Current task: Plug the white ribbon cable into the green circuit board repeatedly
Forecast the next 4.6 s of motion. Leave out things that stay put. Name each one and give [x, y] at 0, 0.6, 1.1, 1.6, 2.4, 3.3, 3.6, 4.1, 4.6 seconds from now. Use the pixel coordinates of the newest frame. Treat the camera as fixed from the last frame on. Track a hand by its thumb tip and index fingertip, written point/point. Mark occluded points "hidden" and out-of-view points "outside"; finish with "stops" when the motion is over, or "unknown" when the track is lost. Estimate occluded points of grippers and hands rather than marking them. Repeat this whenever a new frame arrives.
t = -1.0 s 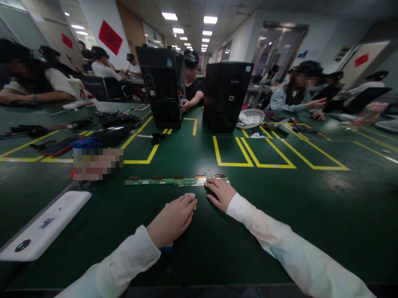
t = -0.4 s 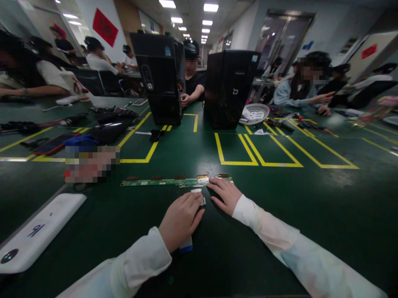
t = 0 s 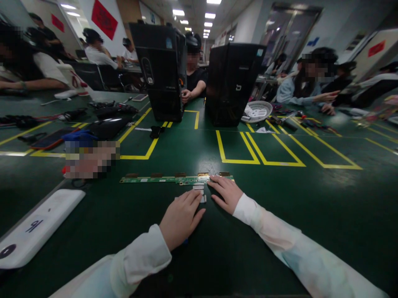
long green circuit board: [178, 179] [178, 179] [178, 179] [179, 178] [178, 178] [178, 179] [179, 178] [181, 179] [192, 183]
white ribbon cable: [197, 197] [198, 195] [199, 195] [201, 194] [184, 208] [184, 208] [184, 208] [185, 208] [198, 214]
left hand: [204, 209]/[203, 194] [204, 209]/[205, 193] [204, 207]/[206, 193] [207, 207]/[207, 192] [176, 206]/[179, 187] [153, 217]/[152, 200] stops

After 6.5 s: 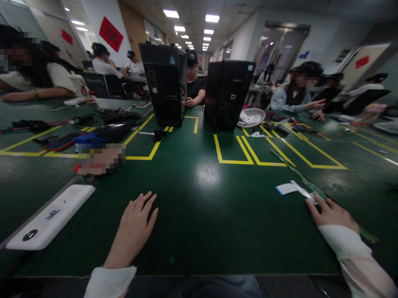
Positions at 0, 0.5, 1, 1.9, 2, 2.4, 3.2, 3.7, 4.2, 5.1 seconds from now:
long green circuit board: [310, 185] [312, 171] stops
white ribbon cable: [292, 188] [294, 170] [293, 170] [290, 174] [284, 172] [249, 172] [179, 202] [172, 220] [170, 222] [169, 222]
right hand: [306, 199]/[316, 195] [299, 179]/[311, 180] [302, 177]/[313, 181] [297, 178]/[303, 179] [292, 177]/[296, 177] [259, 175]/[257, 170] [194, 195]/[189, 187] [192, 210]/[183, 200] [191, 218]/[183, 201] [299, 175]/[314, 179]

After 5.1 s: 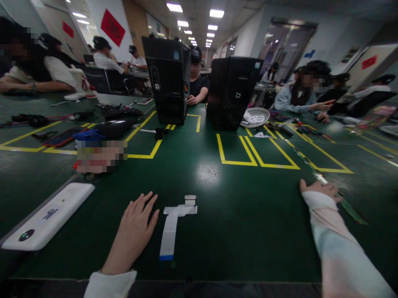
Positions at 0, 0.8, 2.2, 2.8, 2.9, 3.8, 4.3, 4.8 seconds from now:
long green circuit board: [317, 173] [302, 181] [291, 187] [280, 185] [265, 185] [188, 177] stops
right hand: [304, 178]/[319, 183] [306, 197]/[313, 192] [333, 199]/[332, 194] [310, 189]/[313, 186] [298, 187]/[301, 183] [231, 186]/[234, 173] [215, 188]/[211, 180] [216, 191]/[211, 181]

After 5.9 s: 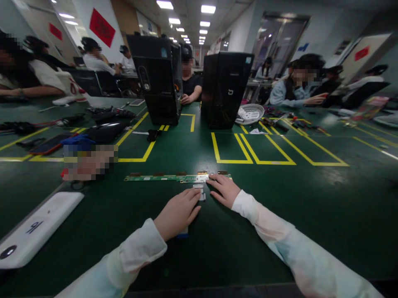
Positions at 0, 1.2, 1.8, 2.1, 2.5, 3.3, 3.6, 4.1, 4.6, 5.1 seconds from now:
long green circuit board: [178, 178] [177, 178] [179, 178] [179, 179] [178, 179] [179, 180] [179, 180] [184, 184] [233, 185] [296, 192]
white ribbon cable: [192, 199] [189, 204] [184, 206] [184, 206] [184, 206] [185, 205] [184, 205] [194, 208] [239, 209] [289, 205]
left hand: [200, 207]/[204, 194] [200, 203]/[204, 191] [183, 196]/[184, 183] [162, 225]/[164, 206] [149, 231]/[150, 211] [155, 220]/[153, 202] stops
right hand: [211, 192]/[206, 181] [211, 192]/[205, 181] [210, 192]/[205, 180] [210, 192]/[205, 180] [211, 192]/[205, 180] [202, 200]/[196, 188] [202, 200]/[196, 188] [210, 201]/[204, 190] [259, 205]/[250, 194] [315, 222]/[306, 205]

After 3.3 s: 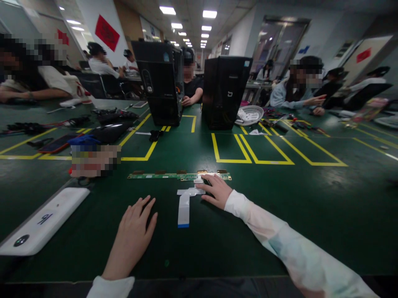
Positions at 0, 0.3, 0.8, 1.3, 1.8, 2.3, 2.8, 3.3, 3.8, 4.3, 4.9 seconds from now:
long green circuit board: [180, 176] [179, 177] [184, 181] [228, 183] [290, 190] [302, 183] [313, 178] [309, 175] stops
white ribbon cable: [185, 202] [184, 202] [194, 204] [238, 206] [286, 203] [290, 188] [293, 175] [293, 174] [292, 176] [258, 171] [189, 195]
right hand: [202, 197]/[196, 186] [202, 197]/[196, 186] [209, 198]/[204, 188] [257, 203]/[248, 192] [313, 220]/[303, 203] unknown

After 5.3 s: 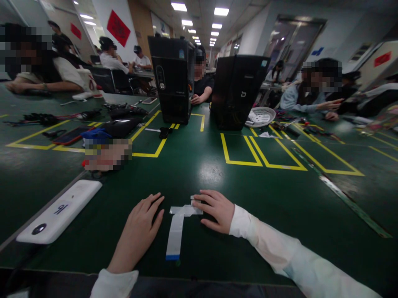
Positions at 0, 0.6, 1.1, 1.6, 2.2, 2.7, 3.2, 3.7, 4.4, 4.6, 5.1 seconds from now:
long green circuit board: [330, 183] [330, 183] [330, 182] [318, 185] [305, 191] [294, 190] [275, 187] [228, 182] [186, 181] stops
right hand: [203, 223]/[193, 204] [223, 193]/[220, 178] [312, 181]/[323, 185] [303, 187]/[314, 185] [329, 208]/[345, 211] [331, 205]/[339, 201] [315, 205]/[313, 194] [267, 190]/[263, 181] [225, 196]/[224, 183] [223, 197]/[220, 185] [219, 191]/[215, 185]

